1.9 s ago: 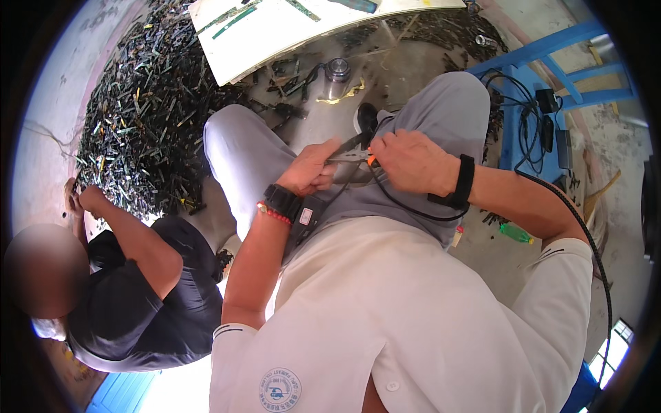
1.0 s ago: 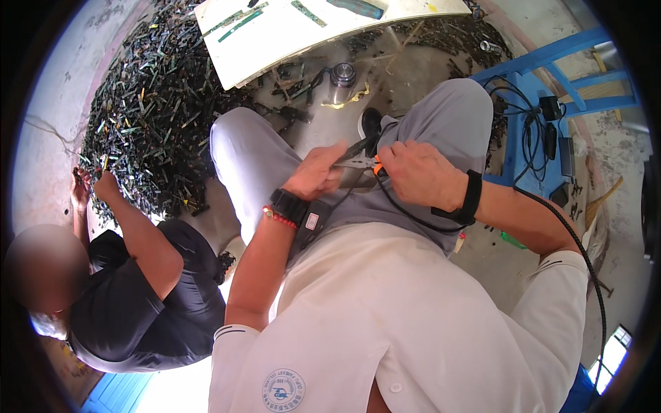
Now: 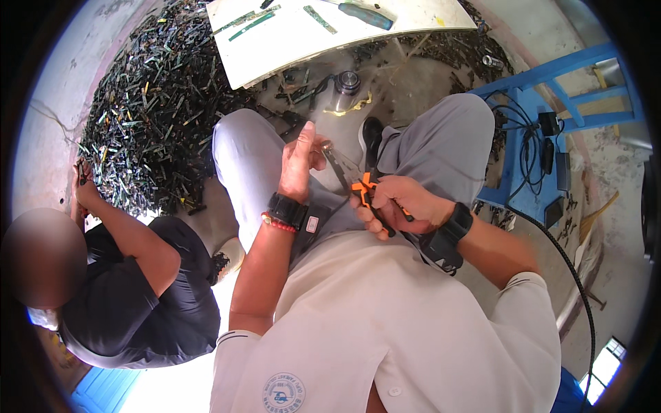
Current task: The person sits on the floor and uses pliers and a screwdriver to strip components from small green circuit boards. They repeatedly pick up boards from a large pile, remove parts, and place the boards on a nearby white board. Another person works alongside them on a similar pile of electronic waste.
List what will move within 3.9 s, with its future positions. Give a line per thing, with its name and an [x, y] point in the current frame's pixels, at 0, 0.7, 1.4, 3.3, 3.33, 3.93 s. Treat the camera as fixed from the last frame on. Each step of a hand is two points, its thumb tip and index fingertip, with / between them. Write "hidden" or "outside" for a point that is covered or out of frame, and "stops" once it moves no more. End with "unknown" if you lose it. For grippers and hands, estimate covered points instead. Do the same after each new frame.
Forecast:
orange and black needle-nose pliers: [365, 187] [362, 168] [371, 154] [373, 151] [372, 151] [359, 157]
narrow dark circuit board strip: [336, 168] [318, 166] [317, 164] hidden hidden hidden
left hand: [306, 123]/[325, 146] [307, 124]/[322, 163] [307, 125]/[322, 164] [315, 161]/[318, 169] [311, 161]/[315, 168] [289, 154]/[295, 163]
right hand: [378, 202]/[360, 207] [375, 182]/[379, 174] [390, 162]/[390, 156] [373, 161]/[361, 152] [372, 162]/[360, 153] [357, 169]/[345, 162]

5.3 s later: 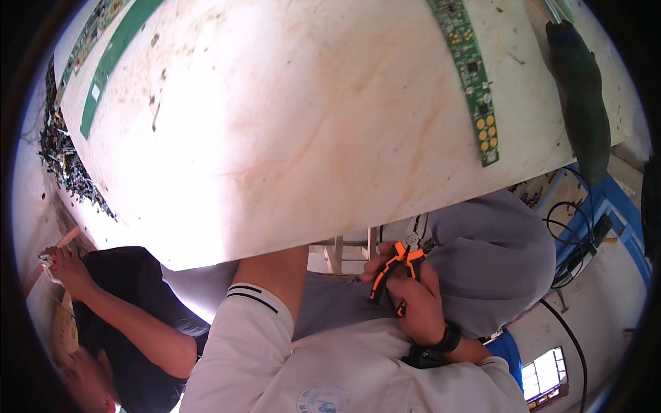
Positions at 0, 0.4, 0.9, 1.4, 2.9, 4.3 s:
orange and black needle-nose pliers: [407, 255] [417, 249] [448, 211] [434, 246] [438, 232] [437, 244]
narrow green and black circuit board strip: hidden hidden [368, 149] [344, 252] [369, 268] [366, 276]
left hand: [301, 136]/[308, 144] [309, 127]/[315, 136] [368, 151]/[376, 158] [354, 258]/[368, 254] [358, 272]/[387, 275] [366, 275]/[389, 265]
right hand: [396, 283]/[382, 250] [402, 271]/[394, 244] [426, 216]/[425, 204] [408, 267]/[407, 227] [415, 251]/[408, 221] [441, 256]/[456, 240]

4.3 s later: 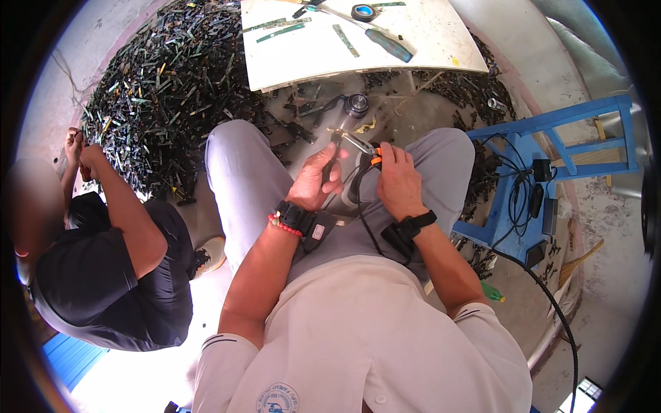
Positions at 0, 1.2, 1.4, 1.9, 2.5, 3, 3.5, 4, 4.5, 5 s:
orange and black needle-nose pliers: [376, 156] [368, 160] [368, 162] [366, 167] [362, 169] [369, 161] [372, 156] [372, 164] [363, 180] [366, 194]
left hand: [329, 143]/[345, 156] [333, 142]/[348, 154] [336, 144]/[349, 157] [341, 149]/[349, 161] [343, 149]/[350, 161] [336, 146]/[350, 161] [329, 148]/[343, 162] [325, 143]/[342, 163] [322, 143]/[328, 155] [337, 160]/[332, 156]
right hand: [385, 174]/[385, 145] [374, 177]/[376, 159] [373, 182]/[377, 158] [370, 186]/[375, 167] [364, 184]/[370, 173] [375, 168]/[379, 163] [383, 162]/[383, 155] [380, 175]/[382, 166] [361, 199]/[364, 204] [366, 208]/[371, 216]

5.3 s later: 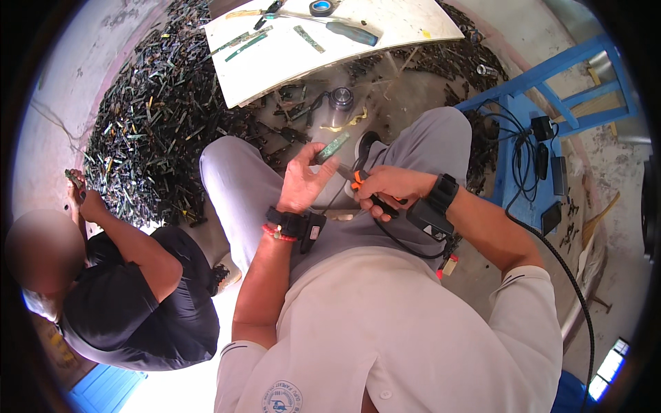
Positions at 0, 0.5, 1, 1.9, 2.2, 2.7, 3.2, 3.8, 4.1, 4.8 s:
orange and black needle-nose pliers: [359, 182] [347, 188] [368, 176] [372, 170] [373, 170] [373, 173] [369, 173] [363, 182] [360, 185] [355, 160]
narrow green and black circuit board strip: [332, 149] [302, 139] [300, 136] [315, 137] [319, 137] [325, 138] [324, 137] [316, 160] [319, 165] [318, 157]
left hand: [333, 158]/[327, 153] [302, 141]/[323, 157] [291, 140]/[322, 153] [312, 145]/[333, 159] [318, 147]/[337, 163] [319, 148]/[336, 164] [313, 144]/[334, 166] [300, 142]/[321, 168] [308, 140]/[319, 163] [304, 142]/[325, 165]
right hand: [362, 197]/[368, 205] [357, 202]/[364, 199] [379, 193]/[377, 179] [384, 173]/[381, 164] [387, 173]/[384, 165] [386, 176]/[384, 169] [380, 182]/[376, 171] [364, 199]/[370, 200] [359, 200]/[369, 207] [352, 169]/[359, 167]

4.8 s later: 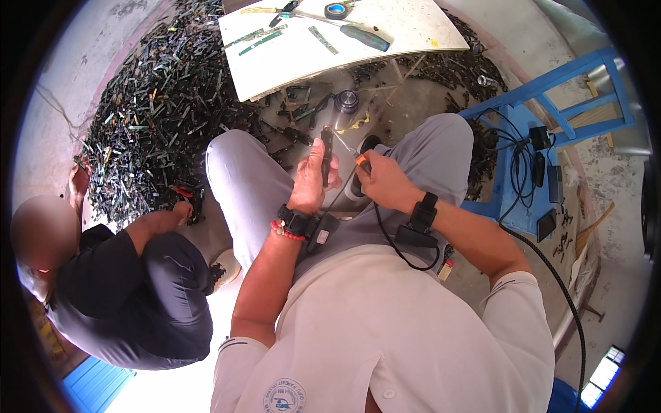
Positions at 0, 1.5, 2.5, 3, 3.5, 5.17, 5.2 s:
orange and black needle-nose pliers: [362, 161] [360, 159] [351, 165] stops
left hand: [315, 140]/[333, 164] [322, 139]/[332, 166] [328, 144]/[334, 164] [328, 144]/[335, 164] [324, 141]/[338, 168] stops
right hand: [359, 169]/[365, 168] [366, 176]/[363, 154] [352, 182]/[354, 171] [350, 185]/[352, 173] [355, 176]/[359, 164] [350, 183]/[354, 176] [351, 183]/[355, 175]

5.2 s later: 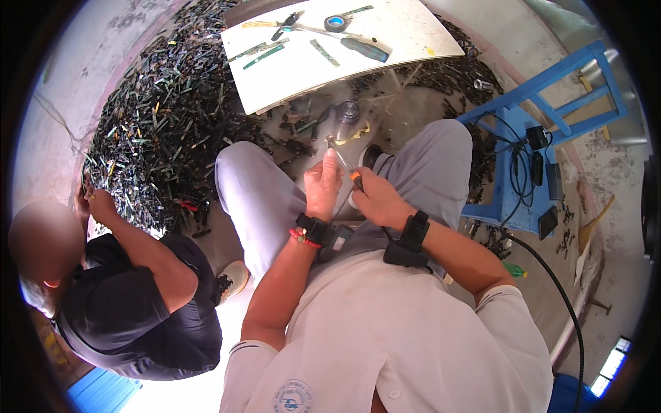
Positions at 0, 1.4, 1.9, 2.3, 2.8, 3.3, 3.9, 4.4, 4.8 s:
right hand: [357, 192]/[360, 184] [357, 191]/[361, 182] [356, 195]/[350, 193] [358, 196]/[355, 194] [360, 192]/[365, 180] [358, 193]/[364, 180] [358, 192]/[363, 183] [358, 197]/[354, 196] [358, 197]/[356, 192]

